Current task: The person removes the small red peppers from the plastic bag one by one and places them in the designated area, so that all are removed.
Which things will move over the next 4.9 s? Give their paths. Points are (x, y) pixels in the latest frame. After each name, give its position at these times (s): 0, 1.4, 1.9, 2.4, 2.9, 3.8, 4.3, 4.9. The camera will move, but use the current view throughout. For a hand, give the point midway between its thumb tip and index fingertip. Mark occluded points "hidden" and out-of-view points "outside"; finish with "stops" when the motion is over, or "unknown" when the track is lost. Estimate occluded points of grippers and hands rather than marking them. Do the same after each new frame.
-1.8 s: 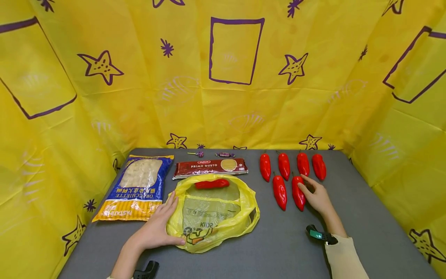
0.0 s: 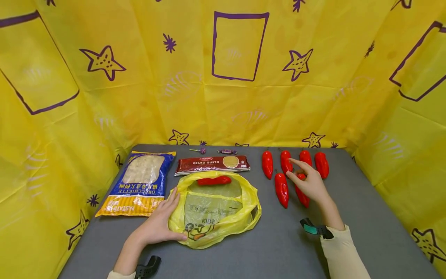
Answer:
small red pepper: (213, 181) (213, 181) (207, 180) (206, 179) (206, 183) (208, 195) stops
right hand: (287, 168) (200, 171) (195, 184) (196, 181) (199, 186) (191, 190) (192, 190) (196, 189)

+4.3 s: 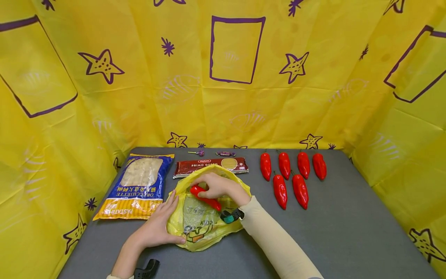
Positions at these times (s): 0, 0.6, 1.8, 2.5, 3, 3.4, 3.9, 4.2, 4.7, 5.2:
small red pepper: (206, 198) (210, 198) (235, 192) (274, 185) (300, 183) (314, 184) (321, 194) stops
right hand: (190, 192) (194, 191) (225, 180) (270, 172) (299, 170) (314, 171) (320, 182) stops

